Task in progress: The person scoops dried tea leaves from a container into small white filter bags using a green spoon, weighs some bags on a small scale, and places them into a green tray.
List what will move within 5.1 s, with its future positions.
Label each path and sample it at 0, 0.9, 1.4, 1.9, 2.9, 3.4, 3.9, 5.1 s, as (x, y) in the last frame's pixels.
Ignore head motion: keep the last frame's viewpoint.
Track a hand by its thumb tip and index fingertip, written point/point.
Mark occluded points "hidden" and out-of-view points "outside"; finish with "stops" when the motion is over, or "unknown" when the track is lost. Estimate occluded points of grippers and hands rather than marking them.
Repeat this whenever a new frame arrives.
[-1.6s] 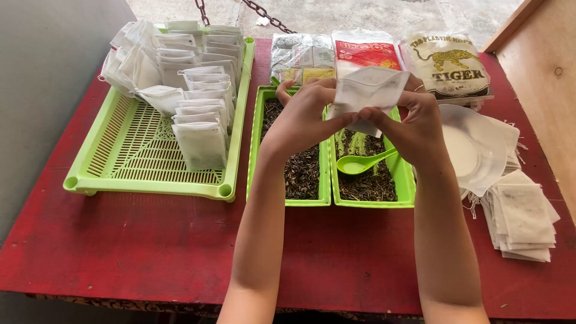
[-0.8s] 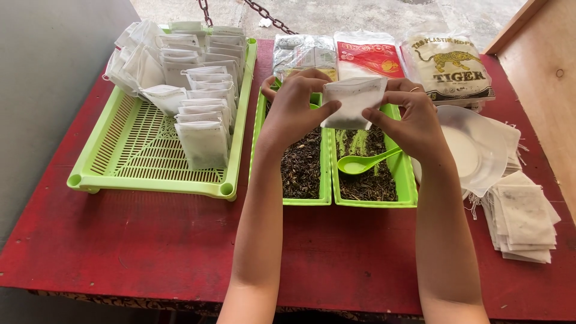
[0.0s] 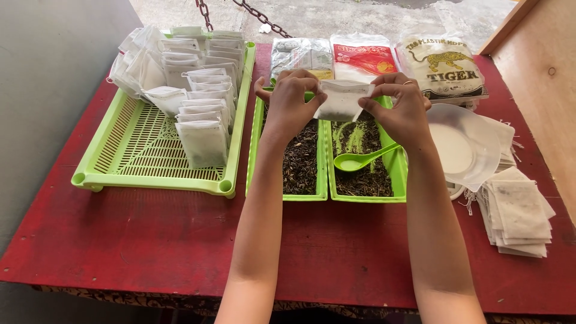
white filter bag with tea leaves: (342, 100) (457, 103) (471, 122) (458, 119) (459, 116) (459, 116) (462, 120) (246, 67)
left hand: (325, 97)/(322, 100) (443, 91)/(435, 97) (450, 109)/(450, 111) (441, 107)/(439, 105) (432, 106)/(426, 98) (448, 109)/(435, 102) (452, 101)/(445, 101) (228, 59)/(223, 60)
right hand: (362, 104)/(367, 102) (475, 106)/(488, 105) (492, 126)/(499, 127) (480, 120)/(484, 117) (507, 133)/(514, 124) (482, 119)/(484, 112) (495, 113)/(495, 112) (270, 50)/(271, 50)

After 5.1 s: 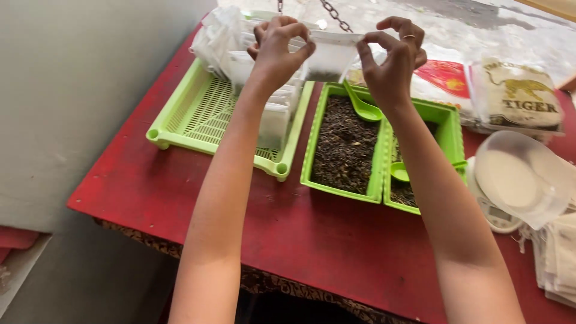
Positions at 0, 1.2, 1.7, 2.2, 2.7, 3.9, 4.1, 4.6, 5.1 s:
white filter bag with tea leaves: (330, 57) (244, 78) (240, 76) stops
white drawstring filter bag: hidden hidden hidden hidden hidden (566, 169) outside (500, 86) (416, 89)
left hand: (316, 46)/(310, 47) (225, 72)/(225, 65) (226, 67)/(221, 61) (290, 63)/(294, 62) (469, 106)/(470, 104) (564, 165)/(545, 157) (569, 155)/(549, 151) (480, 78)/(473, 81) (399, 85)/(394, 81)
right hand: (360, 44)/(359, 45) (259, 68)/(261, 62) (264, 73)/(262, 62) (344, 79)/(342, 74) (534, 117)/(536, 115) outside outside (525, 99)/(528, 96) (433, 84)/(433, 82)

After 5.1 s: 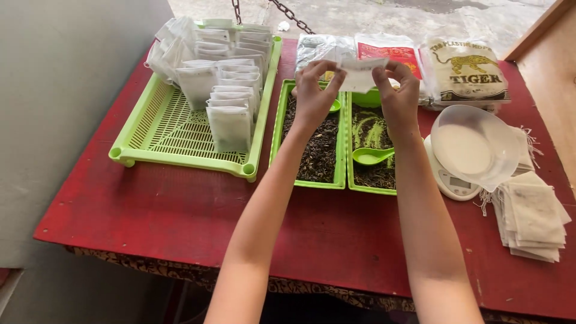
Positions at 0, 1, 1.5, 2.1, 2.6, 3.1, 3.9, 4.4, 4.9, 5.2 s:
white drawstring filter bag: (362, 75) (358, 102) (361, 110) (369, 111) (371, 111) (373, 96) (366, 96) (366, 103) (366, 104) (370, 108)
left hand: (346, 73)/(342, 70) (345, 96)/(346, 90) (349, 99)/(352, 64) (367, 103)/(356, 100) (364, 98)/(356, 96) (370, 95)/(352, 75) (351, 89)/(353, 87) (360, 100)/(362, 100) (359, 106)/(359, 84) (374, 100)/(359, 97)
right hand: (374, 68)/(376, 66) (379, 99)/(381, 93) (378, 102)/(378, 100) (366, 103)/(362, 92) (366, 97)/(375, 95) (375, 87)/(387, 82) (389, 89)/(380, 80) (372, 98)/(371, 91) (380, 93)/(380, 88) (374, 94)/(376, 90)

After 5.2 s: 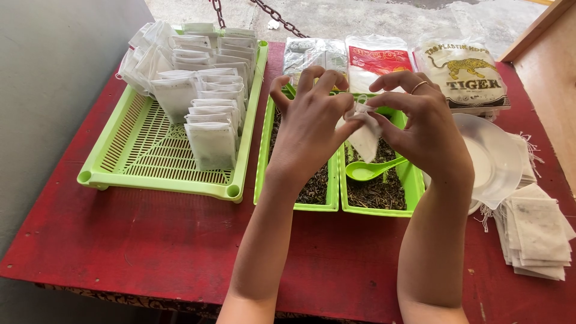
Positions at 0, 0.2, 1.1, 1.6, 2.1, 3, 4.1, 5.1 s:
white drawstring filter bag: (363, 131) (356, 128) (355, 126) (353, 113) (352, 127) (350, 123) (382, 92) (349, 114)
left hand: (366, 122)/(350, 118) (350, 119)/(340, 116) (355, 139)/(356, 106) (350, 129)/(345, 120) (359, 134)/(341, 125) (375, 133)/(358, 103) (342, 123)/(335, 123) (315, 135)/(320, 138)
right hand: (367, 116)/(368, 110) (371, 112)/(371, 106) (371, 118)/(373, 111) (371, 121)/(377, 117) (364, 128)/(366, 102) (373, 123)/(371, 120) (405, 93)/(409, 89) (374, 120)/(377, 91)

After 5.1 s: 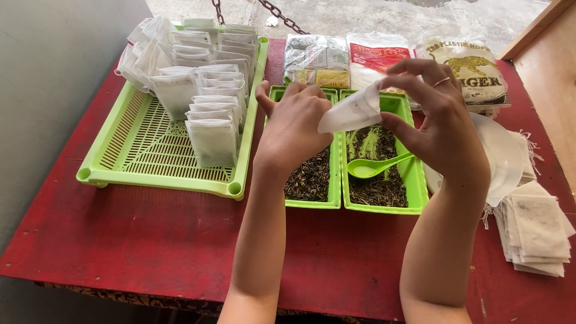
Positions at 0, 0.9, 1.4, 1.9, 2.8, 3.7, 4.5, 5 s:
white drawstring filter bag: (352, 111) (360, 88) (364, 98) (363, 100) (344, 127) (370, 123) (345, 107) (343, 108)
green plastic spoon: (374, 167) (374, 167) (376, 151) (381, 174) (416, 128) (413, 118) (433, 105) (381, 142)
left hand: (318, 132)/(322, 135) (363, 113)/(342, 99) (340, 116)/(340, 103) (334, 116)/(335, 103) (311, 134)/(316, 133) (383, 155)/(370, 115) (354, 119)/(347, 116) (352, 117)/(344, 117)
right hand: (378, 116)/(381, 87) (399, 164)/(401, 165) (384, 144)/(386, 135) (384, 157)/(386, 158) (450, 101)/(452, 106) (434, 126)/(431, 116) (482, 91)/(476, 101) (388, 129)/(392, 126)

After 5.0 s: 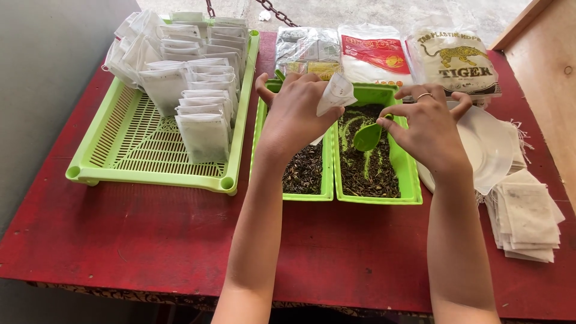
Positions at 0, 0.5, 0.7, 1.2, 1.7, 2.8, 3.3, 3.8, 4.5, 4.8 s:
white drawstring filter bag: (333, 99) (333, 102) (334, 103) (332, 120) (340, 141) (333, 120) (349, 111) (368, 86) (371, 72) (369, 81)
green plastic spoon: (372, 133) (376, 167) (379, 165) (389, 144) (412, 107) (370, 153) (374, 175) stops
left hand: (342, 108)/(334, 108) (340, 110)/(330, 112) (340, 110)/(331, 113) (335, 131)/(322, 133) (349, 155)/(331, 145) (344, 130)/(323, 125) (362, 121)/(347, 115) (372, 131)/(360, 91) (354, 112)/(342, 96) (362, 116)/(352, 111)
right hand: (379, 120)/(383, 118) (377, 145)/(380, 151) (383, 139)/(385, 147) (405, 116)/(403, 120) (463, 79)/(458, 84) (381, 127)/(390, 132) (362, 146)/(361, 132) (387, 100)/(390, 95) (390, 100)/(400, 99) (393, 105)/(397, 94)

